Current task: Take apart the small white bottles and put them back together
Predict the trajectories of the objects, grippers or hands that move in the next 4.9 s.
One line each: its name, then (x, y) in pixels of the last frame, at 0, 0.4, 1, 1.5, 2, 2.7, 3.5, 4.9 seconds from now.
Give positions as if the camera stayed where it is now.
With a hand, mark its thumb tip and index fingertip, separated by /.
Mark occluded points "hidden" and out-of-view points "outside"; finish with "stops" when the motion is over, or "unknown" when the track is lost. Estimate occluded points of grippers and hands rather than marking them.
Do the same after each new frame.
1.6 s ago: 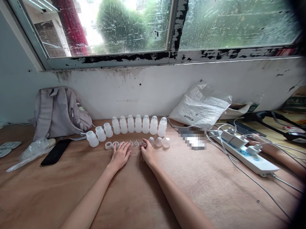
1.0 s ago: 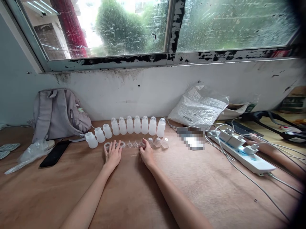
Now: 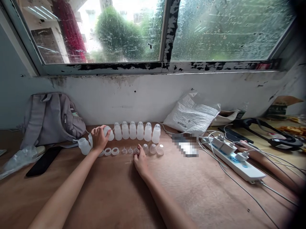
white baby bottle: (109, 134) (114, 163) (126, 161) (126, 169) (128, 169) (129, 162) (132, 175) (130, 180)
clear bottle cap: (106, 130) (110, 156) (128, 149) (130, 151) (131, 150) (134, 148) (159, 141) (163, 158)
left hand: (110, 131)/(106, 127) (112, 156)/(109, 149) (131, 167)/(126, 156) (131, 169)/(132, 167) (132, 168)/(134, 165) (132, 167)/(127, 153) (136, 175)/(137, 169) (132, 178)/(138, 176)
right hand: (137, 155)/(138, 144) (137, 155)/(138, 144) (132, 153)/(130, 148) (131, 149)/(130, 150) unknown

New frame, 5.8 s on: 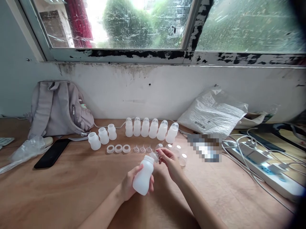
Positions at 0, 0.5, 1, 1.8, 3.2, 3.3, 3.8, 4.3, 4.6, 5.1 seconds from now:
white baby bottle: (143, 177) (129, 154) (121, 131) stops
white screw ring: (153, 157) (148, 168) (148, 170) (146, 170) (134, 175) (132, 173) (110, 158) stops
clear silicone nipple: (157, 155) (151, 163) (149, 165) (147, 165) (136, 172) (134, 170) (138, 157) stops
left hand: (143, 164)/(154, 170) (132, 156)/(129, 143) (123, 129)/(122, 122) (123, 129)/(122, 122) (135, 178)/(139, 165) (134, 176)/(137, 164) (114, 158)/(109, 154) (111, 158)/(107, 152) stops
right hand: (159, 151)/(157, 152) (150, 159)/(149, 162) (148, 161)/(147, 164) (145, 164)/(145, 165) (140, 173)/(137, 170) (140, 171)/(137, 168) (139, 158)/(138, 153) stops

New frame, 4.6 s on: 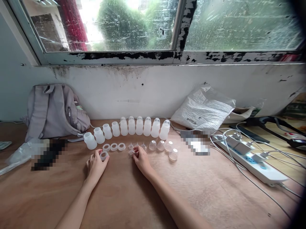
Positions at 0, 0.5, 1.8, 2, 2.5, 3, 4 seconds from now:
white baby bottle: (124, 127) (124, 127) (125, 128) (126, 129) (127, 165) (133, 166) (137, 179)
clear bottle cap: (123, 120) (123, 120) (122, 121) (122, 125) (125, 157) (136, 149) (160, 135)
white screw ring: hidden hidden hidden hidden hidden (135, 155) (143, 161)
left hand: (107, 156)/(103, 151) (107, 155)/(102, 150) (127, 124)/(125, 121) (125, 125)/(122, 121) (128, 161)/(125, 152) (139, 166)/(137, 159) (140, 174)/(147, 170)
right hand: (134, 154)/(133, 151) (134, 154)/(133, 151) (139, 152)/(138, 147) (139, 152)/(138, 147) (138, 151)/(138, 147) (145, 144)/(136, 146) (164, 133)/(163, 130)

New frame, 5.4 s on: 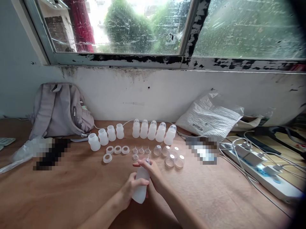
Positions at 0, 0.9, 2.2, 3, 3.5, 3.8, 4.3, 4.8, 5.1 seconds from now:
white baby bottle: (141, 185) (136, 188) (138, 182) (137, 185) (135, 182) (135, 183) (131, 162) (126, 129) (128, 129)
left hand: (148, 181)/(147, 179) (135, 185)/(146, 187) (145, 177)/(147, 174) (144, 179)/(147, 179) (137, 166)/(147, 180) (138, 166)/(144, 174) (134, 161)/(131, 149) (129, 126)/(127, 122) (131, 127)/(129, 122)
right hand: (139, 161)/(139, 164) (147, 170)/(139, 166) (145, 160)/(147, 164) (149, 159)/(147, 159) (150, 159)/(148, 160) (154, 156)/(151, 156) (151, 159)/(149, 158) (148, 161)/(147, 160) (148, 161)/(147, 161)

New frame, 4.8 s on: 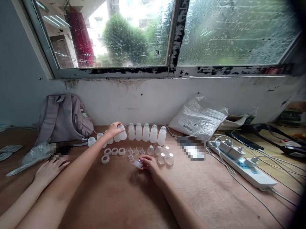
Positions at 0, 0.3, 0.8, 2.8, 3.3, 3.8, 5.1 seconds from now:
white screw ring: (137, 164) (137, 165) (136, 165) (124, 168) hidden hidden (113, 158)
clear silicone nipple: (141, 162) (140, 162) (140, 162) (133, 166) (137, 159) (136, 156) (135, 157)
left hand: (124, 130)/(123, 125) (127, 130)/(125, 126) (127, 131)/(125, 125) (123, 171)/(125, 164) unknown
right hand: (141, 159)/(140, 159) (140, 159)/(140, 160) (139, 159)/(139, 160) (138, 170)/(133, 166) (141, 161)/(138, 157) (139, 158)/(136, 155) (139, 159)/(137, 155)

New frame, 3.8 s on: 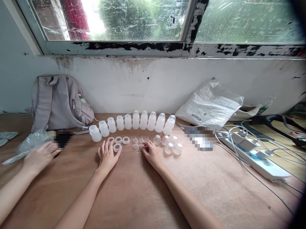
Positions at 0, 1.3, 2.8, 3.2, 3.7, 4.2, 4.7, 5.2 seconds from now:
white baby bottle: (136, 120) (136, 120) (132, 130) (128, 151) (131, 148) (142, 163) (144, 166) (147, 166)
right hand: (144, 148)/(142, 145) (145, 148)/(142, 144) (148, 151)/(146, 147) (149, 151)/(146, 147) (148, 146)/(146, 144) (151, 145)/(146, 142) (149, 146)/(146, 144) (152, 143)/(149, 144)

